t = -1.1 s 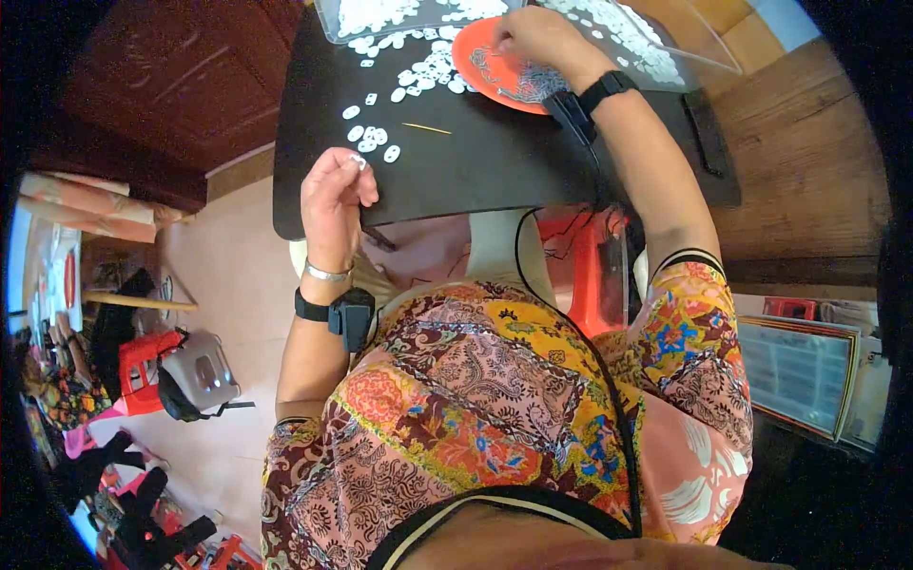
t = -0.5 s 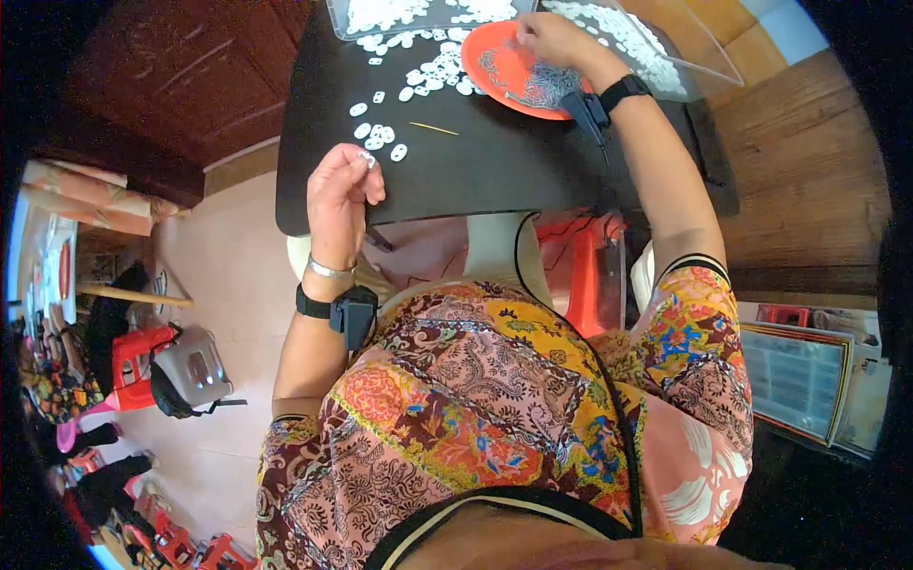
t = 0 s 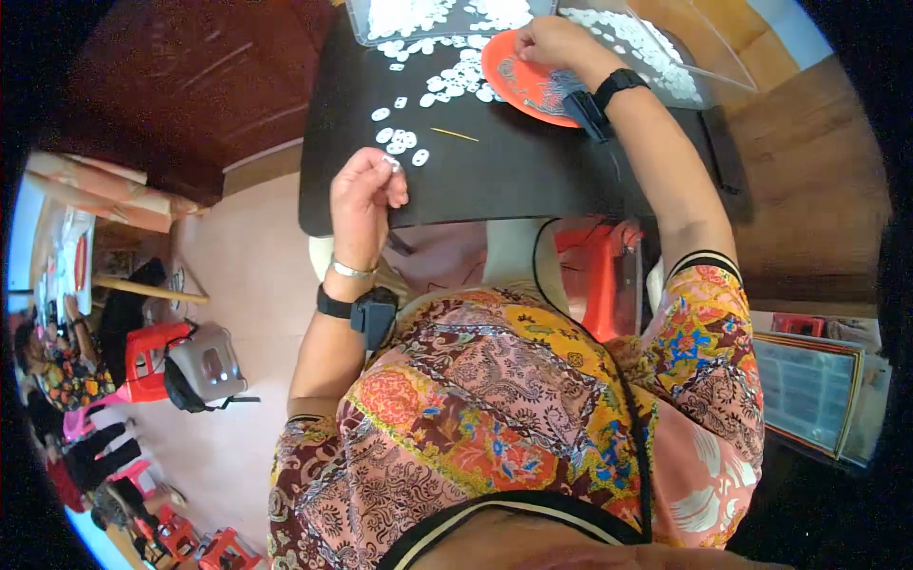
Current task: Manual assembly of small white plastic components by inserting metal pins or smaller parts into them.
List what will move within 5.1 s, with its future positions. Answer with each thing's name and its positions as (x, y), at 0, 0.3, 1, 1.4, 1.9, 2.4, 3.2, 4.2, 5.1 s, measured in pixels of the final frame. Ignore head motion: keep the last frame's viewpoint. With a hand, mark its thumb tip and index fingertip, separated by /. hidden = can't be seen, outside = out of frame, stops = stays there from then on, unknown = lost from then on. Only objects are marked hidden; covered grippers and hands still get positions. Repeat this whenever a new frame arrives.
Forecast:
small white oval plastic piece: (391, 162) (394, 160) (397, 161) (394, 162) (397, 161) (395, 162) (403, 79) (452, 59) (443, 67)
left hand: (384, 161)/(392, 169) (388, 159)/(394, 169) (388, 160)/(396, 168) (387, 161)/(394, 169) (389, 161)/(398, 169) (388, 160)/(395, 168) (389, 81)/(405, 93) (449, 63)/(453, 73) (438, 68)/(447, 78)
right hand: (528, 53)/(530, 52) (522, 50)/(525, 47) (546, 56)/(549, 51) (544, 72)/(545, 70) (534, 75)/(535, 71) (531, 72)/(534, 66) (429, 62)/(429, 71) (465, 51)/(464, 53) (451, 57)/(452, 62)

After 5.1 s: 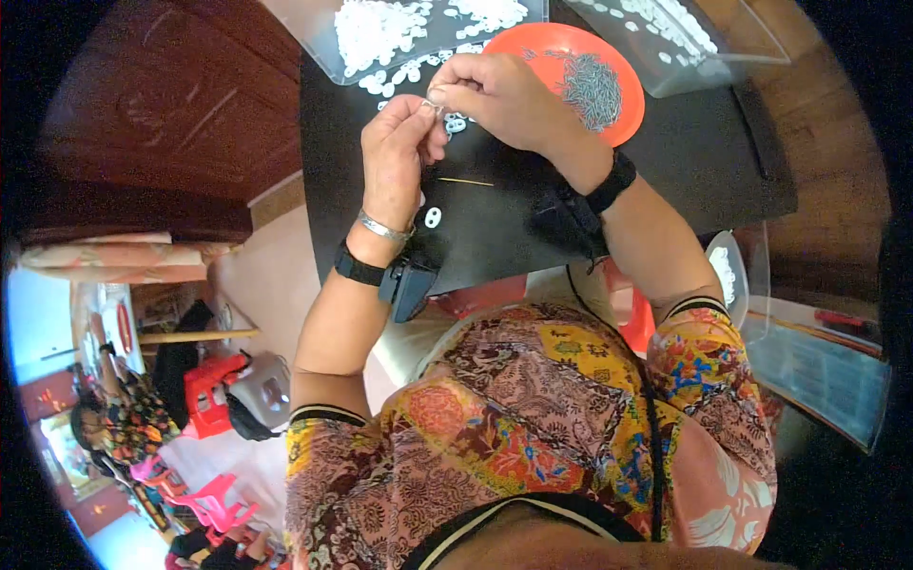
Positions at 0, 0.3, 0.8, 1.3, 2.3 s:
right hand: (437, 92)/(440, 95) (443, 96)/(444, 94) (443, 116)/(443, 102) (451, 96)/(450, 92) (443, 96)/(446, 96)

